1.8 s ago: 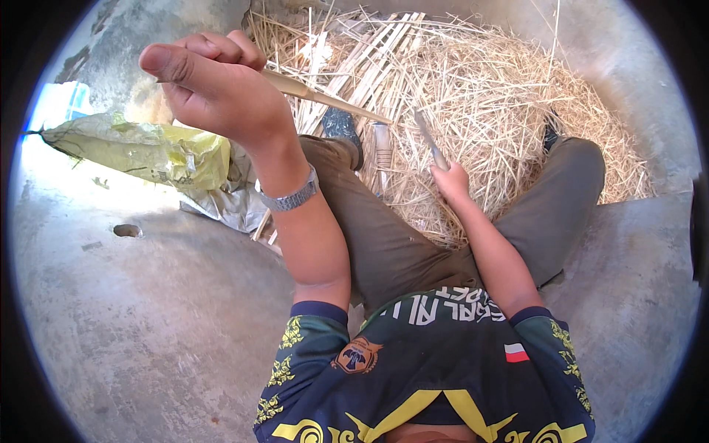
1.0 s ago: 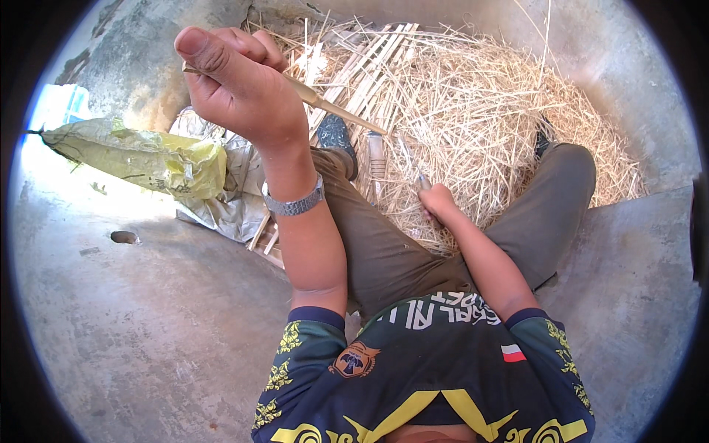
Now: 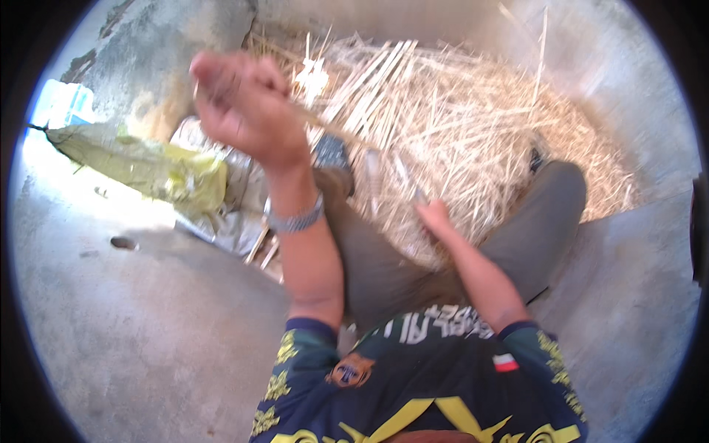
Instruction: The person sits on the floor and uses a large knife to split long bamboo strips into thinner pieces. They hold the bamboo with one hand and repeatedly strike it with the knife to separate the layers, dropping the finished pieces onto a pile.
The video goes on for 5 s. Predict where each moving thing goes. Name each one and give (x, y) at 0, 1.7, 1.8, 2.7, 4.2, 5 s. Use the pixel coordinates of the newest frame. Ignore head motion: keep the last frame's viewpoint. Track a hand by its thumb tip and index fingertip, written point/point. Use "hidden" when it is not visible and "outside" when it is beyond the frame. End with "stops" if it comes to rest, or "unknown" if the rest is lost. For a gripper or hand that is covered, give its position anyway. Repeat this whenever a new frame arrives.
long bamboo strip: (316, 121) hidden (377, 24) (351, 109) (379, 81) (408, 79)
large knife with wooden handle: (408, 177) (453, 138) (466, 147) (499, 131) (331, 93) (395, 143)
right hand: (418, 203)/(422, 212) (461, 194)/(466, 201) (472, 198)/(476, 205) (440, 165)/(438, 174) (372, 168)/(376, 167) (406, 190)/(407, 200)

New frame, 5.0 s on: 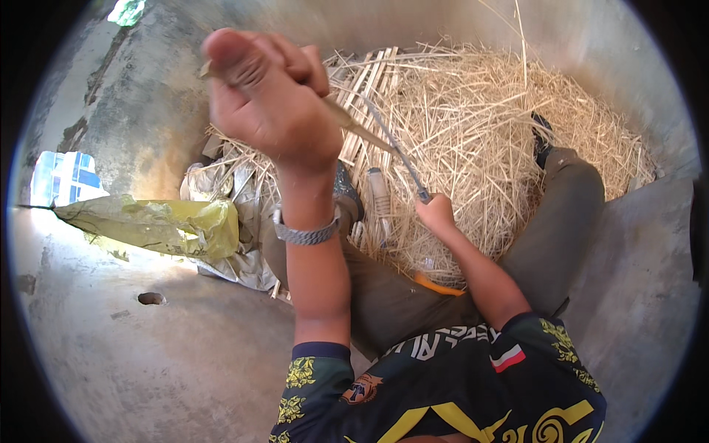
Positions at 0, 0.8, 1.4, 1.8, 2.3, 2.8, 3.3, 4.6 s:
long bamboo strip: (346, 121) (295, 123) (299, 119) (315, 128) (325, 140) (315, 136) (298, 136) (297, 136)
large knife with wooden handle: (399, 153) (381, 133) (400, 155) (433, 126) (394, 117) (419, 180) (428, 97) (400, 115)
left hand: (205, 56)/(276, 73) (150, 94)/(206, 100) (169, 82)/(228, 78) (186, 72)/(242, 73) (224, 52)/(268, 55) (216, 43)/(259, 49) (186, 60)/(236, 83) (183, 83)/(224, 92)
right hand: (418, 199)/(422, 210) (412, 191)/(417, 199) (423, 200)/(427, 206) (417, 185)/(423, 196) (411, 175)/(416, 186) (432, 213)/(440, 218) (413, 169)/(419, 180) (403, 176)/(406, 183)

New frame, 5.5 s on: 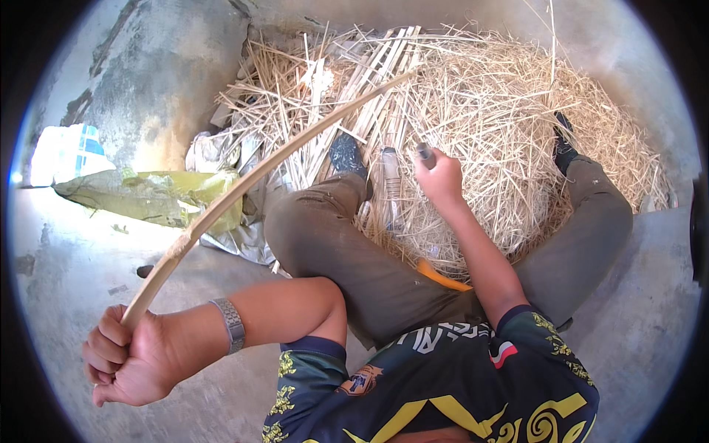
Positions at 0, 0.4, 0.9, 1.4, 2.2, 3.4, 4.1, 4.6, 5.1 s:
long bamboo strip: (246, 183) (255, 170) (270, 172) (302, 103) (364, 77) (291, 152) (290, 166) (279, 150) (278, 102)
large knife with wooden handle: (419, 131) (440, 77) (487, 50) (489, 72) (416, 107) (415, 147) (436, 130) (367, 108) (341, 112)
left hand: (91, 398)/(106, 375) (79, 367)/(97, 351) (121, 407)/(129, 393) (50, 201)/(117, 170) (140, 81)/(256, 54) (50, 315)/(99, 268) outside/(134, 402) (95, 416)/(111, 376) (99, 428)/(103, 359)
right hand: (421, 159)/(423, 161) (482, 115)/(484, 122) (515, 92)/(517, 95) (499, 138)/(505, 145) (444, 170)/(451, 180) (421, 182)/(423, 190) (439, 164)/(438, 170) (418, 180)/(424, 183) (415, 181)/(423, 176)

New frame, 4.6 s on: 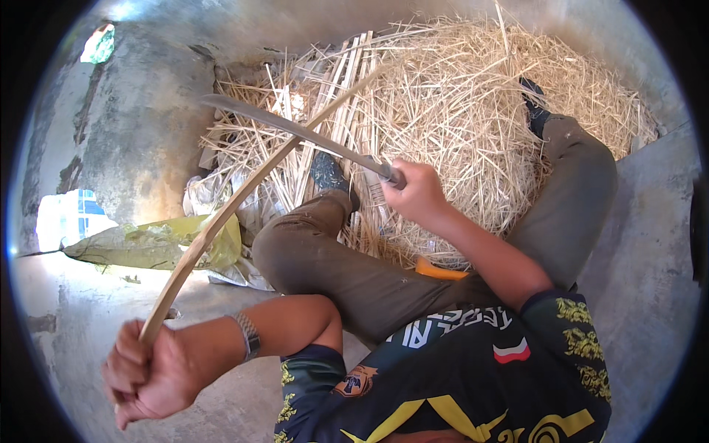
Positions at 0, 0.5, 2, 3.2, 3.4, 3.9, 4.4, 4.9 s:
long bamboo strip: (237, 199) (216, 165) (232, 196) (228, 203) (242, 196) (265, 205) (215, 279) (248, 149)
large knife with wooden handle: (312, 136) (286, 149) (403, 87) (342, 101) (332, 149) (351, 135) (422, 67) (484, 103)
left hand: (127, 440)/(137, 405) (125, 439)/(126, 383) outside/(156, 428) outside/(177, 404) outside/(187, 403) outside/(191, 442) outside outside/(169, 435)
right hand: (377, 188)/(384, 190) (370, 191)/(376, 184) (425, 148)/(430, 154) (388, 172)/(387, 171) (378, 180)/(381, 177) (397, 156)/(399, 161) (435, 135)/(438, 144) (471, 133)/(469, 144)

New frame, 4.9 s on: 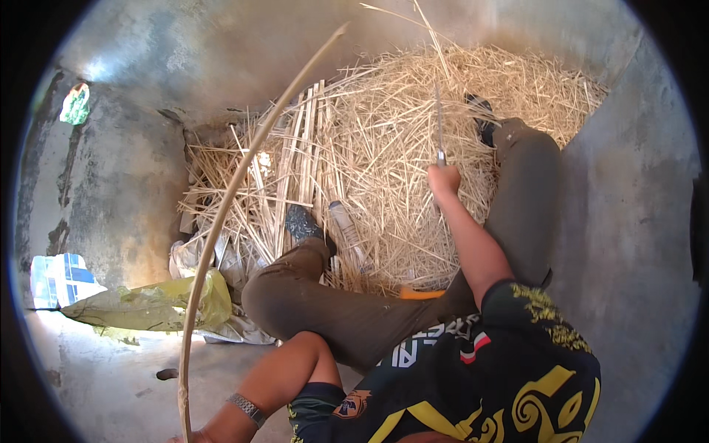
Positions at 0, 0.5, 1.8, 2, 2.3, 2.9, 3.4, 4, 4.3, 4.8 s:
long bamboo strip: (227, 202) (259, 238) (213, 264) (226, 239) (238, 211) (245, 213) (253, 209) (258, 206) (261, 204) (260, 200)
large knife with wooden handle: (439, 127) (312, 139) (392, 112) (400, 117) (375, 135) (334, 189) (341, 183) (352, 177) (305, 173) (373, 186)
left hand: outside outside outside (119, 420)/(127, 398) (113, 268)/(148, 224) (115, 269)/(158, 238) (118, 252)/(165, 237) (121, 249)/(174, 229) (122, 248)/(177, 223) (126, 239)/(181, 216)
right hand: (430, 158)/(430, 169) (370, 160)/(378, 167) (403, 158)/(406, 166) (400, 166)/(407, 171) (388, 180)/(394, 185) (374, 226)/(382, 231) (375, 225)/(383, 228) (383, 216)/(390, 222) (357, 212)/(365, 212) (395, 218)/(400, 222)

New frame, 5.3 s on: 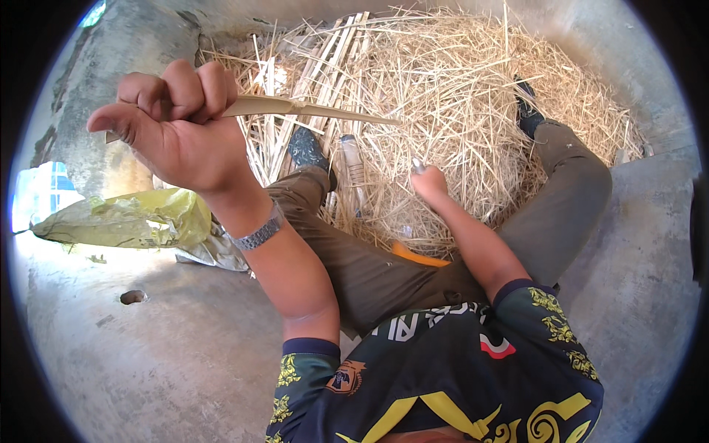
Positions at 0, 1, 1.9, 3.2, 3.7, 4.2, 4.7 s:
long bamboo strip: (288, 106) (275, 92) (275, 97) (228, 216) (215, 173) (219, 164) (219, 183)
large knife with wooden handle: (408, 146) (413, 148) (392, 80) (335, 106) (442, 71) (366, 110) (366, 90)
left hand: (87, 141)/(163, 114) (156, 89)/(219, 84) (153, 90)/(214, 80) outside/(126, 417) (66, 339)/(89, 301) (76, 368)/(113, 287) (97, 429)/(108, 368)
right hand: (416, 177)/(417, 182) (423, 180)/(427, 185) (414, 143)/(417, 151) (414, 143)/(416, 147) (435, 127)/(438, 135) (383, 155)/(388, 160) (397, 145)/(403, 152)

